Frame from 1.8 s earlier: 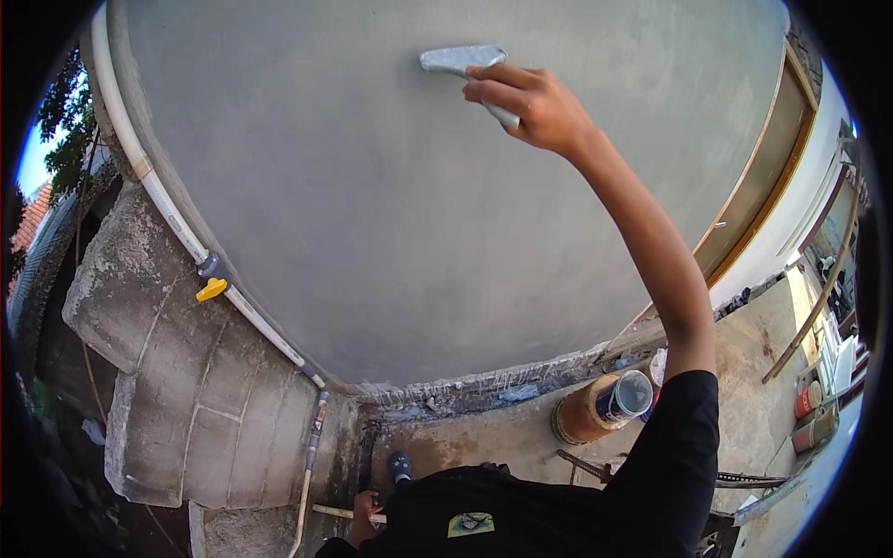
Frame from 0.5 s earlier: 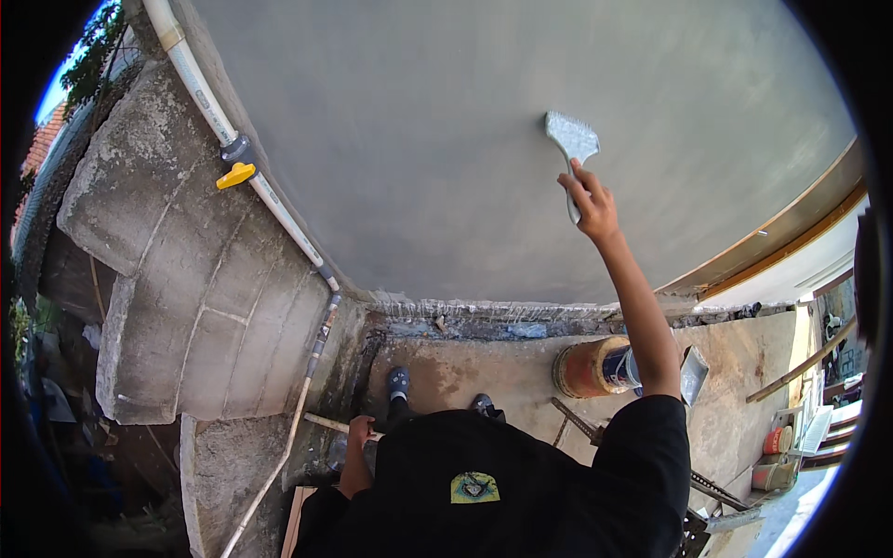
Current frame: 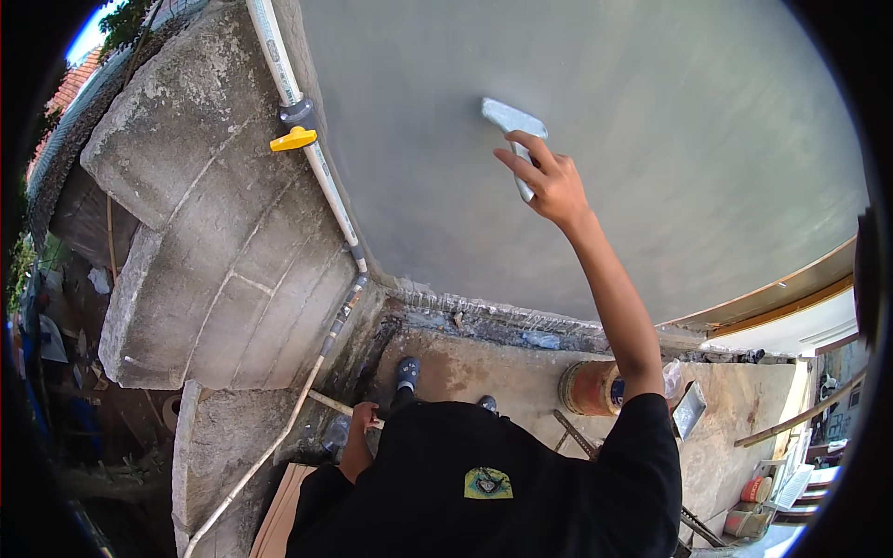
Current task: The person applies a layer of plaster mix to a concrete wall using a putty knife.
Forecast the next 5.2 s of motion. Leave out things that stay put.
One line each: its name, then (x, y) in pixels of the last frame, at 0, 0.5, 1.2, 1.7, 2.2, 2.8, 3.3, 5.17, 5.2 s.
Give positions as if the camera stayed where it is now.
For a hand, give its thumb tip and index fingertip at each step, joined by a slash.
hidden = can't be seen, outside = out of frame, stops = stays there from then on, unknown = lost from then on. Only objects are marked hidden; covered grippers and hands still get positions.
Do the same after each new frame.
wide gray-coated paintbrush: (518, 131) (462, 159) (468, 207) (546, 463) (578, 451) (660, 419) (640, 401) (663, 406) (659, 403)
left hand: (375, 406)/(377, 407) (345, 387)/(348, 389) (348, 355)/(350, 358) (368, 384)/(369, 386) (441, 359)/(442, 365) (476, 351)/(475, 357) (473, 384)/(472, 389) (440, 451)/(440, 455) (442, 448)/(443, 453)
right hand: (525, 171)/(507, 155) (449, 205)/(446, 201) (460, 243)/(458, 241) (542, 469)/(545, 461) (576, 458)/(578, 456) (656, 430)/(658, 427) (647, 401)/(648, 405) (658, 413)/(654, 420) (653, 413)/(650, 420)

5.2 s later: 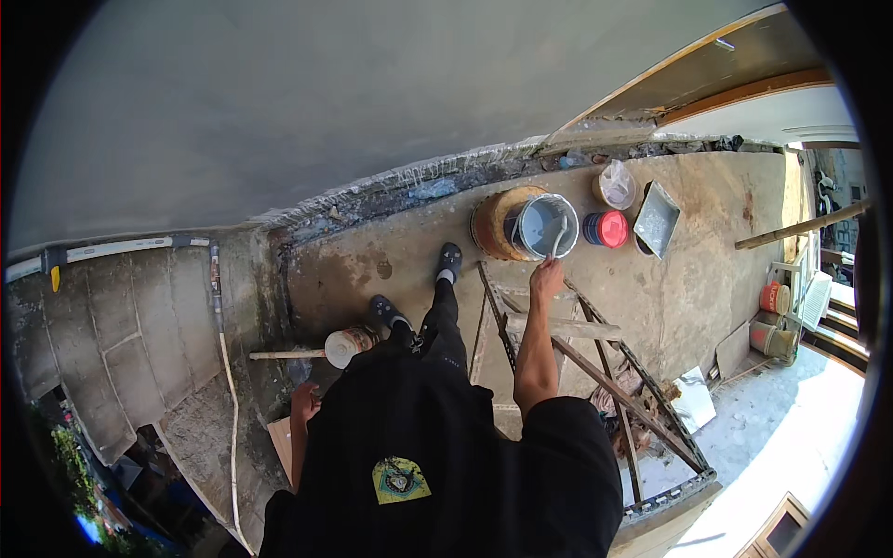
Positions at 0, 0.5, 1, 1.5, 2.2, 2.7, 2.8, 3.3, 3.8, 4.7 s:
wide gray-coated paintbrush: (558, 237) (569, 234) (439, 202) (215, 187) (314, 180) (222, 166) (192, 165) (215, 141) (304, 203) (192, 153)
left hand: (311, 384)/(317, 387) (327, 380)/(333, 379) (329, 389)/(336, 386) (339, 405)/(346, 405) (358, 439)/(361, 434) (310, 391)/(320, 388) (311, 386)/(322, 383) (312, 385)/(314, 380) (217, 356)/(224, 355) (267, 390)/(276, 391)
right hand: (551, 254)/(554, 263) (558, 250)/(559, 258) (441, 220)/(433, 230) (230, 204)/(235, 217) (311, 190)/(318, 198) (224, 189)/(229, 201) (198, 193)/(203, 206) (222, 163)/(230, 178) (304, 207)/(306, 223) (201, 175)/(208, 195)

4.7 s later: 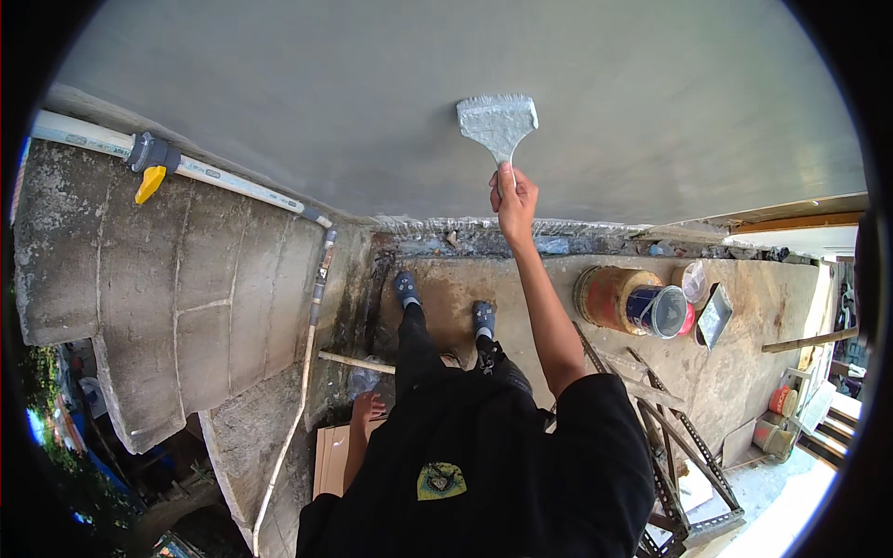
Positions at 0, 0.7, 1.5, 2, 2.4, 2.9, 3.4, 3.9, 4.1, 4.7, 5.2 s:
wide gray-coated paintbrush: (500, 134) (501, 212) (503, 232) (402, 210) (413, 238) (395, 239) (378, 196) (392, 232) (410, 208) (363, 195) (399, 210)
left hand: (372, 393)/(379, 395) (322, 382)/(327, 387) (299, 370)/(301, 379) (362, 313)/(374, 319) (426, 262)/(435, 262) (400, 251)/(408, 256) (377, 223)/(379, 226) (397, 237)/(401, 247) (407, 219)/(412, 232) (358, 209)/(367, 223) (396, 224)/(401, 237)
right hand: (507, 165)/(495, 188) (500, 225)/(496, 238) (500, 240)/(496, 252) (415, 240)/(418, 249) (435, 254)/(433, 275) (575, 306)/(572, 320) (547, 321)/(540, 331) (542, 360)/(539, 367) (546, 387)/(541, 393) (556, 361)/(554, 366) (556, 387)/(556, 390)

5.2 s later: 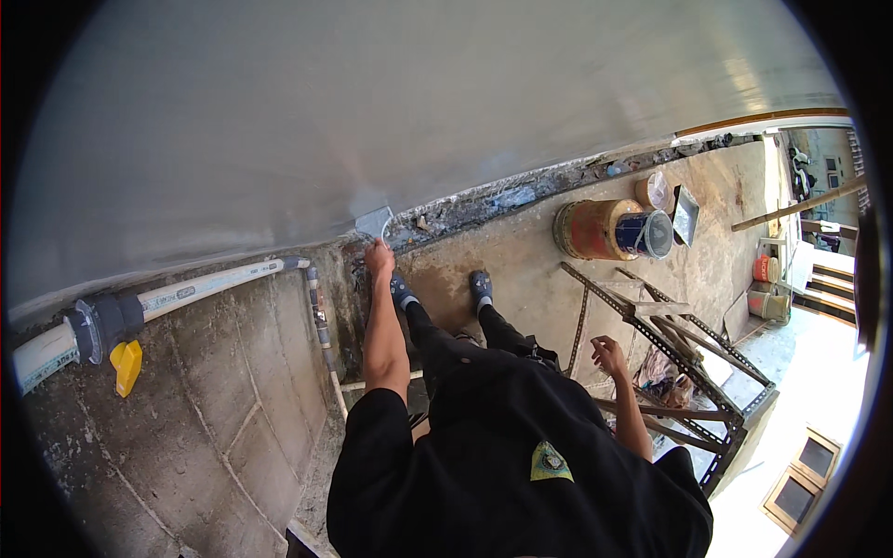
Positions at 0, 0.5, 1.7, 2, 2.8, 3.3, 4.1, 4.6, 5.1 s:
wide gray-coated paintbrush: (375, 226) (390, 212) (426, 210) (429, 203) (444, 201) (417, 205) (536, 232) (581, 228) (622, 226)
left hand: (378, 241)/(387, 253) (396, 229)/(408, 239) (426, 221)/(438, 235) (432, 223)/(442, 234) (441, 211)/(452, 227) (424, 220)/(421, 229) (523, 254)/(534, 268) (561, 245)/(573, 264) (576, 247)/(595, 250)
right hand: (594, 341)/(592, 343) (605, 331)/(603, 333) (621, 362)/(618, 362) (618, 353)/(615, 353) (611, 384)/(609, 385) (604, 352)/(600, 352) (581, 269)/(573, 266) (585, 266)/(568, 263) (609, 251)/(600, 242)

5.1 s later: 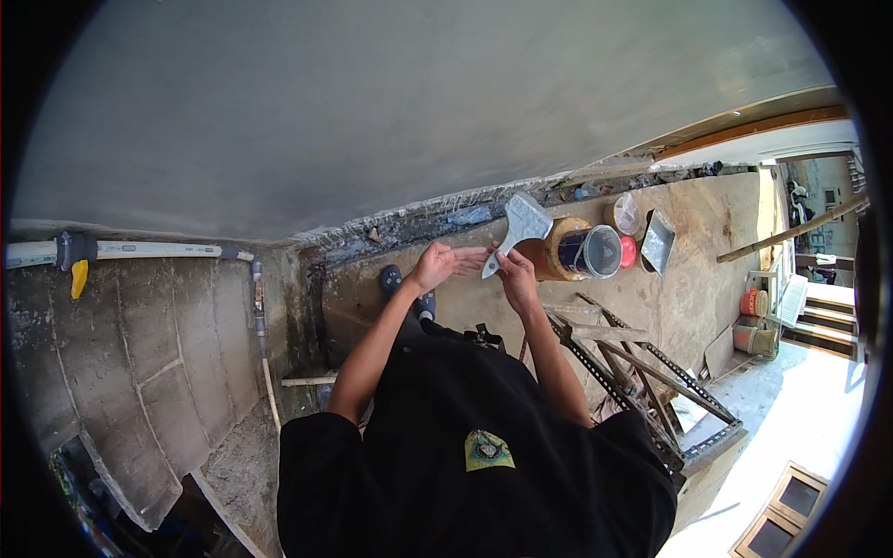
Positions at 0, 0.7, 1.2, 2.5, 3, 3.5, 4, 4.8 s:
wide gray-coated paintbrush: (519, 227) (585, 224) (622, 219) (617, 252) (583, 247) (588, 249) (610, 257) (627, 258)
left hand: (449, 245)/(482, 251) (496, 194)/(525, 174) (538, 214)/(561, 181) (393, 328)/(419, 320) (412, 437)/(423, 444) (408, 433)/(415, 439) (415, 373)/(421, 376) (422, 375)/(424, 374)
right hand: (502, 254)/(494, 245) (553, 261)/(563, 248) (583, 267)/(602, 248) (626, 262)/(627, 262) (591, 252)/(589, 252) (593, 255)/(594, 254) (617, 268)/(619, 271) (624, 277)/(625, 281)

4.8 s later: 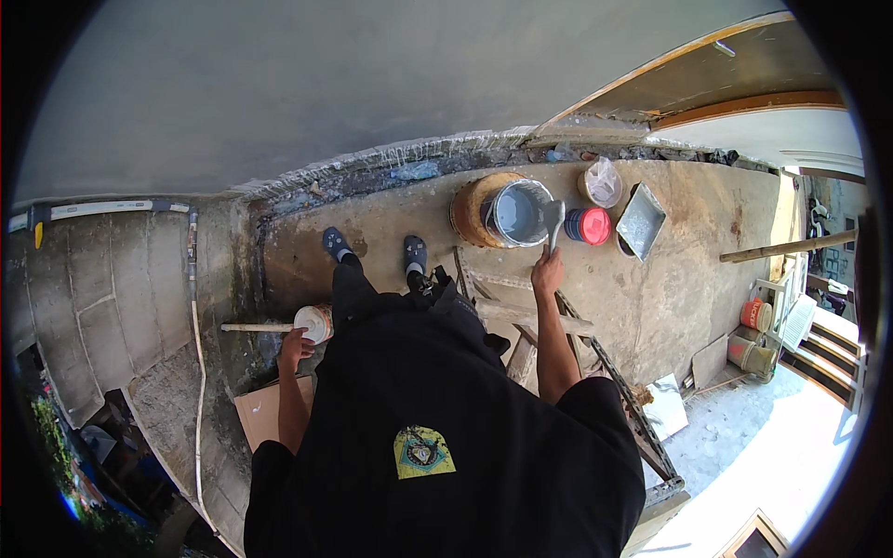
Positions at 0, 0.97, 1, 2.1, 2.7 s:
wide gray-coated paintbrush: (554, 223) (553, 215) (553, 215) (513, 211) (282, 163)
left hand: (298, 329)/(306, 329) (300, 340)/(307, 339) (302, 341)/(309, 340) (306, 343)/(313, 343) (312, 371)/(319, 368)
right hand: (546, 247)/(550, 253) (535, 235)/(534, 244) (538, 234)/(535, 243) (516, 217)/(511, 227) (295, 179)/(309, 185)

